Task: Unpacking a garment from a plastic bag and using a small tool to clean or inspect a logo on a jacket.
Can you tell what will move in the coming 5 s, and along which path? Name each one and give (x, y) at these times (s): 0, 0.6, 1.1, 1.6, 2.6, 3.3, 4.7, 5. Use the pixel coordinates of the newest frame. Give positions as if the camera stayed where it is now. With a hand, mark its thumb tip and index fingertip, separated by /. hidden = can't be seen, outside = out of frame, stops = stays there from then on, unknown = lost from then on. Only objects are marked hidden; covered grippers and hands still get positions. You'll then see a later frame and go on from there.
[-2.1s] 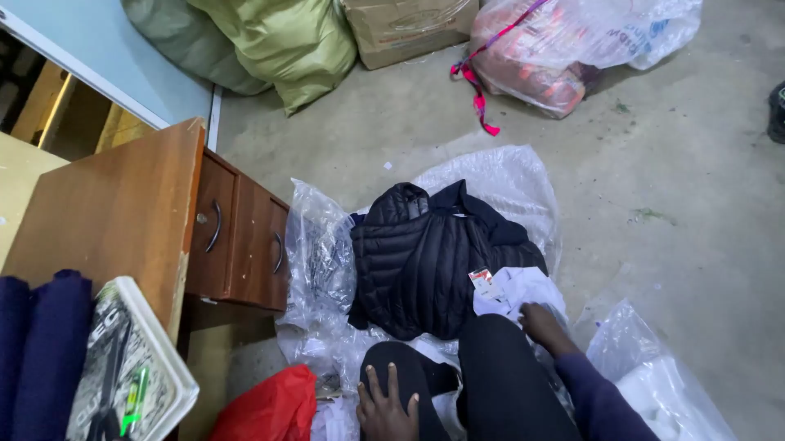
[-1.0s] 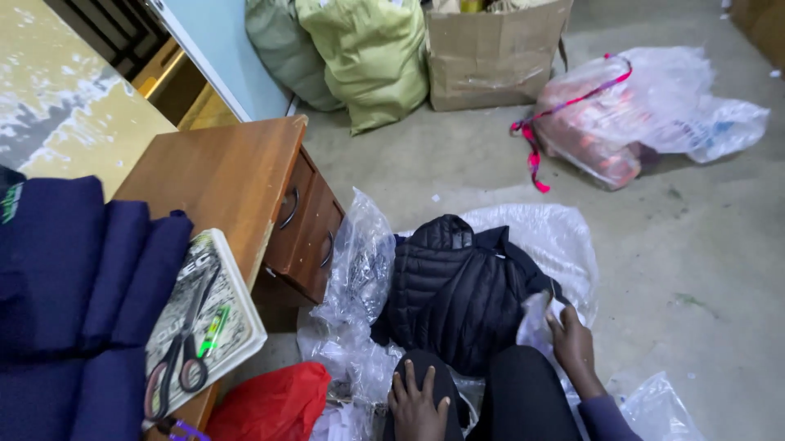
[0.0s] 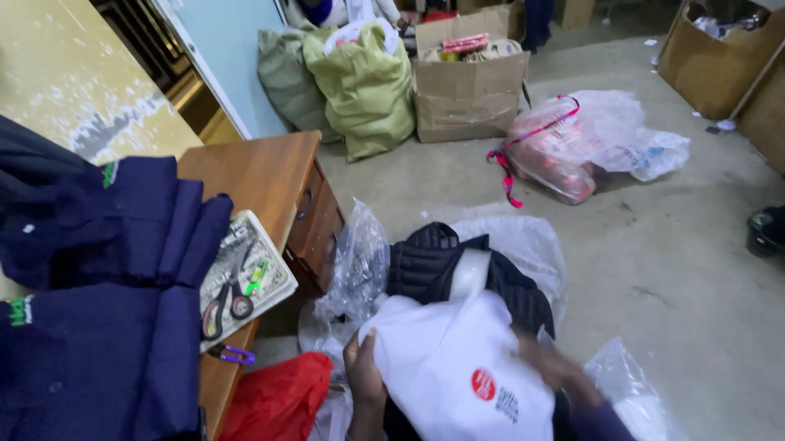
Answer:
white polo shirt with red logo: (456, 367) (480, 371) (590, 352) (560, 374) stops
purple thread snips: (231, 354) (231, 354) (231, 354) (333, 370) (550, 404) (558, 407) (556, 403) (557, 399)
left hand: (371, 335)/(381, 325) (412, 302)/(409, 292) (356, 298)/(354, 290) (326, 327)/(321, 310) (534, 432)/(541, 399) (538, 438)/(547, 407) (536, 433)/(545, 405) (534, 429)/(547, 405)
right hand: (501, 372)/(485, 356) (533, 409)/(512, 367) (632, 426)/(627, 397) (623, 436)/(616, 399) outside outside outside/(593, 440) outside

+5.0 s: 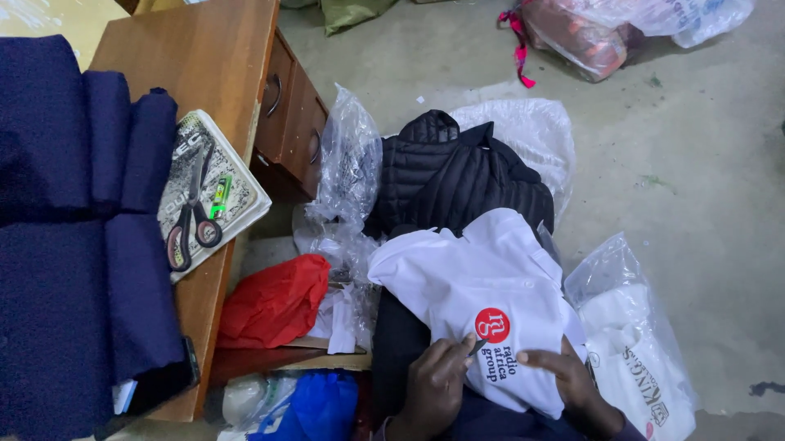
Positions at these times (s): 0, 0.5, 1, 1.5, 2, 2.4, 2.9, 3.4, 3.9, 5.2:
purple thread snips: (472, 350) (461, 339) (458, 338) (466, 330) (462, 331) (467, 331) (466, 335) (467, 333) (464, 342) (477, 357)
left hand: (465, 364)/(473, 339) (458, 354)/(464, 323) (458, 349)/(470, 327) (460, 342)/(466, 318) (461, 345)/(463, 319) (461, 345)/(468, 322) (461, 347)/(466, 321) (462, 345)/(467, 319) (464, 357)/(468, 328) (471, 364)/(478, 335)
right hand: (525, 375)/(519, 357) (533, 379)/(521, 361) (528, 386)/(522, 372) (523, 382)/(514, 347) (524, 379)/(517, 339) (524, 379)/(515, 344) (523, 383)/(515, 345) (521, 384)/(514, 344) (518, 374)/(516, 345) (516, 362)/(514, 335)

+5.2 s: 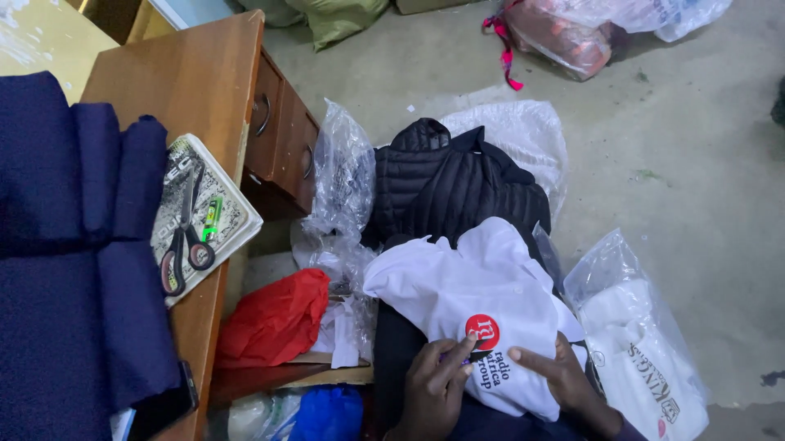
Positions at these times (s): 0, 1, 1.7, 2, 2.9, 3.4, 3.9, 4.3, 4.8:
purple thread snips: (472, 358) (458, 332) (463, 328) (467, 327) (467, 328) (469, 327) (468, 323) (465, 357) (460, 358)
left hand: (467, 366)/(473, 336) (469, 348)/(474, 327) (482, 346)/(487, 339) (474, 340)/(478, 323) (474, 340)/(478, 328) (479, 339)/(480, 324) (476, 332)/(476, 322) (474, 370)/(475, 345) (469, 370)/(471, 346)

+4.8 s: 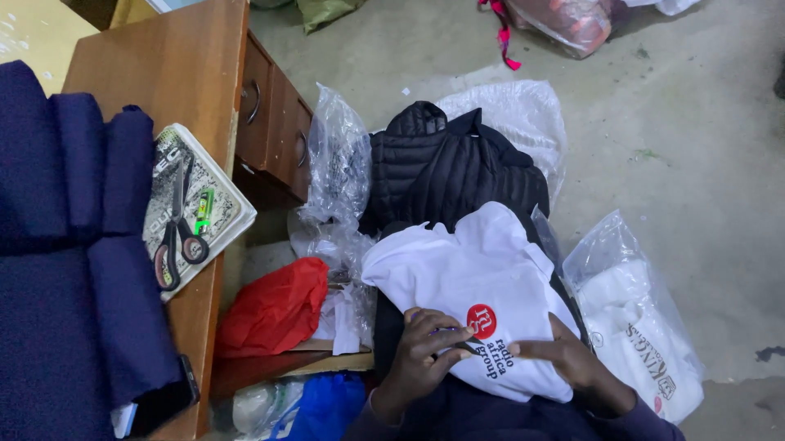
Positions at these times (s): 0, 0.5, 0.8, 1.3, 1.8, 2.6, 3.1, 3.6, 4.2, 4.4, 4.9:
purple thread snips: (461, 344) (463, 346) (464, 347) (470, 349) (469, 346) (466, 346) (467, 363) (470, 353) (471, 360) (474, 366) (476, 364)
left hand: (471, 356)/(472, 333) (475, 359)/(476, 336) (474, 359)/(478, 337) (476, 363)/(479, 344) (476, 358)/(477, 340) (478, 359)/(472, 334) (484, 368)/(476, 343) (484, 362)/(476, 344) (486, 364)/(479, 346) (490, 368)/(482, 350) (494, 366)/(485, 347)

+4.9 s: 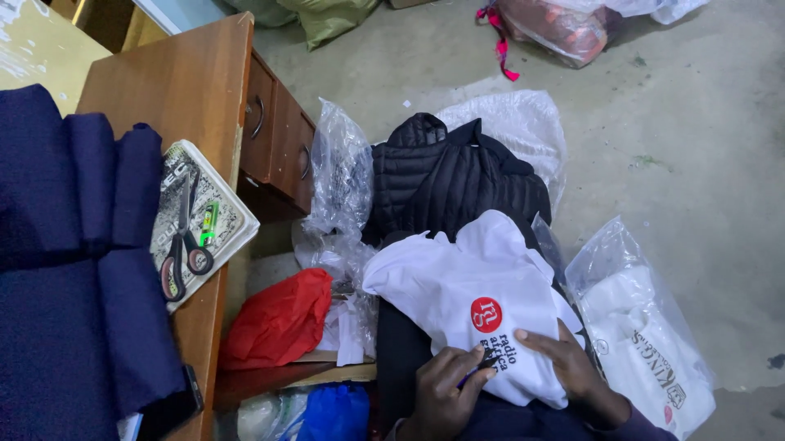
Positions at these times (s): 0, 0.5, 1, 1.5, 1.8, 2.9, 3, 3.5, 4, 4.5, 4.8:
left hand: (493, 371)/(483, 351) (488, 368)/(480, 351) (496, 383)/(490, 357) (492, 381)/(495, 354) (491, 377)/(493, 365) (496, 383)/(486, 356) (496, 383)/(487, 357) (496, 384)/(491, 357) (495, 377)/(492, 361) (493, 377)/(488, 359) (482, 379)/(475, 354)
right hand: (523, 355)/(517, 328) (523, 351)/(520, 329) (519, 339)/(510, 327) (519, 339)/(517, 325) (509, 344)/(504, 328) (513, 340)/(506, 335) (513, 340)/(506, 335) (513, 340)/(506, 336) (511, 343)/(504, 337) (513, 346)/(504, 337) (518, 351)/(508, 330)

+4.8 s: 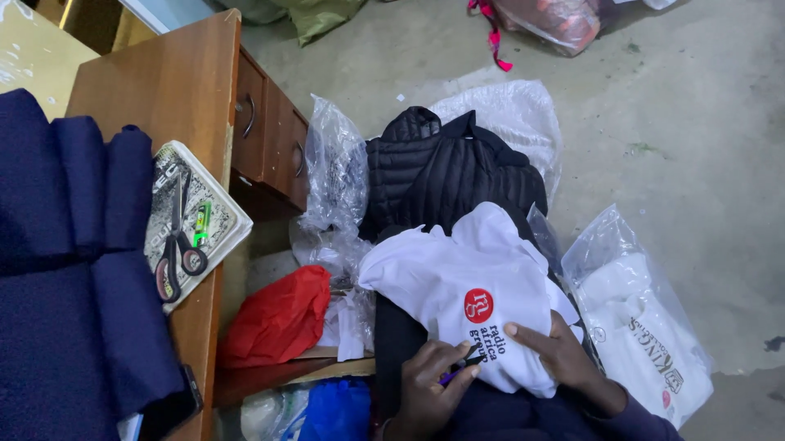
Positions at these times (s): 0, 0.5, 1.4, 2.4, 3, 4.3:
left hand: (478, 373)/(470, 348) (475, 372)/(465, 349) (479, 378)/(471, 355) (483, 377)/(475, 354) (485, 376)/(475, 354) (499, 397)/(515, 390)
right hand: (515, 344)/(504, 324) (525, 340)/(515, 316) (528, 331)/(519, 320) (529, 325)/(518, 316) (528, 323)/(518, 316) (527, 360)/(516, 321)

